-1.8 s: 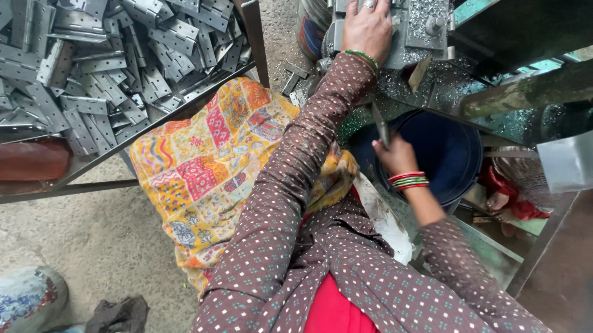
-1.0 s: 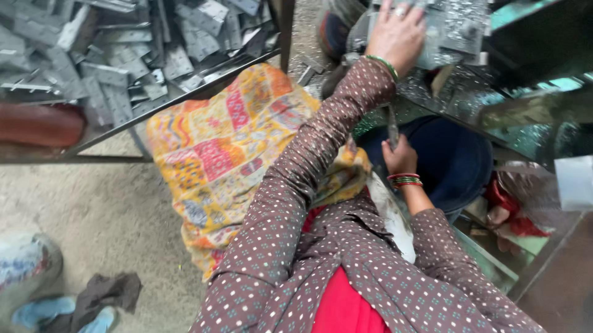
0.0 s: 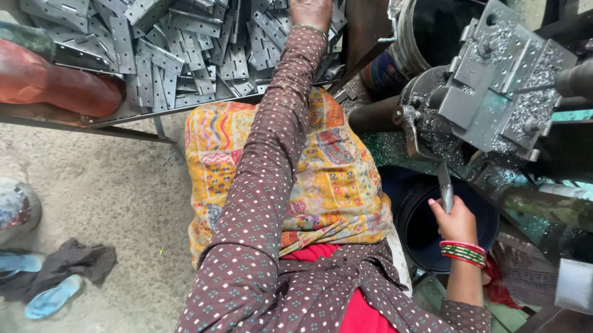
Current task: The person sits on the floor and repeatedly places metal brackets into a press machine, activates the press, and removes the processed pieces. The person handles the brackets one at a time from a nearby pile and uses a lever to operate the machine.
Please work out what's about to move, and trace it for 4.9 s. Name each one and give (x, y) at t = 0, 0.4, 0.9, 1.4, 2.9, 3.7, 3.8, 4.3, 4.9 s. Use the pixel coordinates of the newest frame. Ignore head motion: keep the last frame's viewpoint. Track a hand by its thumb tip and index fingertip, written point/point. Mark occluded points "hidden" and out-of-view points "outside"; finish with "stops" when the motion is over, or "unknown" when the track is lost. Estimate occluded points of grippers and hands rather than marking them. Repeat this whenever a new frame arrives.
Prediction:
metal press lever handle: (444, 180) (446, 185) (450, 193) (451, 193) (437, 188) (433, 188) (427, 189) (440, 186) (448, 189)
steel hinge bracket: hidden (292, 27) (370, 44) (473, 99) (491, 111) (489, 103) (491, 103) (493, 104) (495, 106)
left hand: outside (264, 16)/(261, 9) (341, 42)/(341, 37) (435, 114)/(444, 86) (478, 132)/(479, 111) (481, 112)/(485, 96) (483, 112)/(486, 95) unknown
right hand: (429, 201)/(439, 206) (430, 201)/(441, 206) (432, 206)/(446, 210) (431, 203)/(446, 206) (417, 205)/(433, 207) (417, 202)/(431, 205) (413, 200)/(426, 203) (421, 204)/(438, 208) (441, 206)/(448, 204)

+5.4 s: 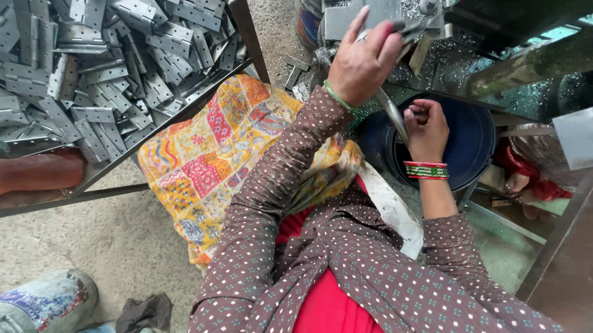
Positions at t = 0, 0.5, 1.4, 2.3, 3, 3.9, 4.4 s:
metal press lever handle: (391, 111) (391, 111) (390, 113) (377, 120) (378, 113) (385, 106) (371, 115)
steel hinge bracket: (400, 28) (373, 6) (389, 32) (380, 19) (382, 5) outside outside
left hand: (391, 46)/(394, 40) (362, 32)/(349, 6) (386, 64)/(379, 40) (379, 38)/(373, 24) (375, 25)/(375, 5) (374, 17)/(376, 3) (369, 17)/(369, 10)
right hand: (407, 111)/(417, 105) (405, 114)/(413, 106) (404, 114)/(410, 110) (372, 132)/(384, 134) (373, 134)/(382, 133) (382, 133)/(398, 131) (371, 134)/(381, 132)

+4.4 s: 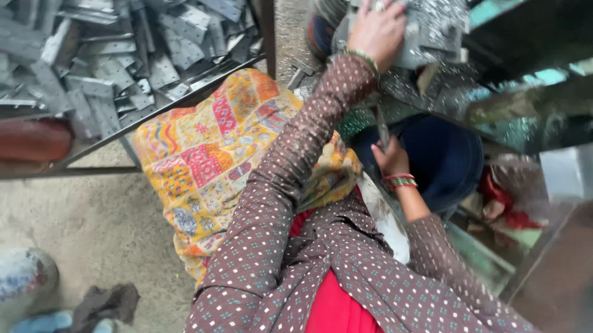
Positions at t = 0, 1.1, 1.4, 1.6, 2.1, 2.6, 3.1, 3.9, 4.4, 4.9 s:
metal press lever handle: (381, 125) (394, 107) (395, 106) (399, 108) (398, 112) (396, 113) (395, 115) (383, 126) (389, 120) (391, 118)
steel hinge bracket: hidden hidden hidden hidden (311, 19) (410, 38) (409, 21) (406, 29) (406, 23) (405, 14)
right hand: (376, 144)/(386, 144) (387, 131)/(401, 137) (389, 130)/(402, 136) (392, 131)/(405, 136) (391, 134)/(410, 133) (389, 137)/(407, 138) (388, 139)/(404, 139) (379, 141)/(390, 144) (385, 142)/(402, 140) (385, 142)/(399, 143)

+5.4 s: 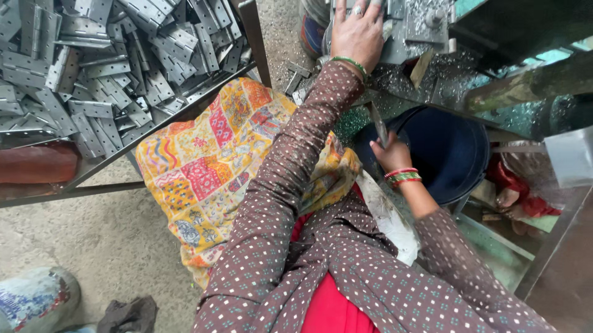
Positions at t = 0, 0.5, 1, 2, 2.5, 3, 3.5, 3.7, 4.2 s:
steel hinge bracket: (385, 6) (390, 28) (394, 50) (395, 35) (392, 26) (391, 19) (393, 17) (392, 17) hidden
left hand: (379, 30)/(379, 3) (384, 13)/(381, 3) (385, 77)/(388, 56) (386, 65)/(382, 42) (387, 50)/(383, 23) (387, 33)/(386, 7) (385, 32)/(382, 15) (385, 33)/(383, 14) (382, 19)/(381, 15)
right hand: (374, 141)/(386, 140) (370, 140)/(380, 140) (383, 137)/(400, 137) (382, 138)/(397, 135) (374, 139)/(385, 140) (378, 140)/(393, 139) (380, 139)/(395, 138) (373, 138)/(384, 140) (378, 139)/(393, 140)

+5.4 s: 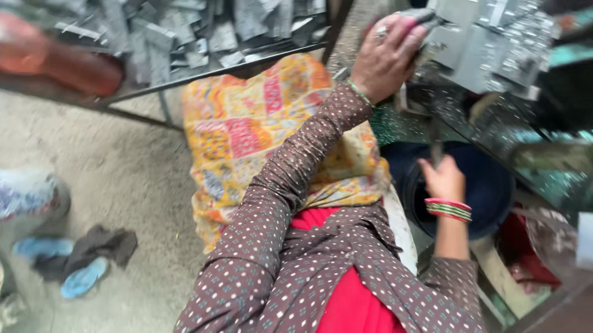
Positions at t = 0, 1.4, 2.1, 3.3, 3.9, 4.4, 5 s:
metal press lever handle: (435, 143) (430, 134) (436, 131) (431, 138) (416, 141) stops
steel hinge bracket: hidden hidden outside (468, 55) (469, 47) (468, 45) (467, 41)
left hand: (406, 54)/(414, 25) outside outside (452, 82)/(456, 61) (452, 69)/(456, 49) (454, 60)/(458, 41) (455, 49)/(457, 38)
right hand: (421, 160)/(433, 165) (419, 153)/(430, 161) (424, 151)/(439, 156) (418, 154)/(432, 156) (404, 153)/(413, 156) (404, 156)/(414, 160) (405, 156)/(415, 160)

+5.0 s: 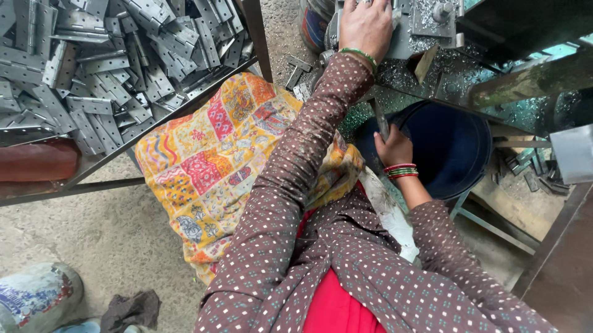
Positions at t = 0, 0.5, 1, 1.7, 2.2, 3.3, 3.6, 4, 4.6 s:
metal press lever handle: (380, 117) (388, 111) (389, 106) (391, 107) (389, 106) (388, 107) (380, 115) (386, 111) (387, 112)
steel hinge bracket: (395, 5) hidden hidden (397, 26) (403, 45) (396, 19) (397, 19) (394, 13) (396, 2)
right hand: (377, 132)/(388, 132) (384, 132)/(399, 131) (384, 131)/(402, 129) (386, 128)/(404, 126) (385, 128)/(404, 126) (384, 129)/(399, 128) (376, 131)/(385, 132) (380, 141)/(400, 132) (381, 137)/(399, 135)

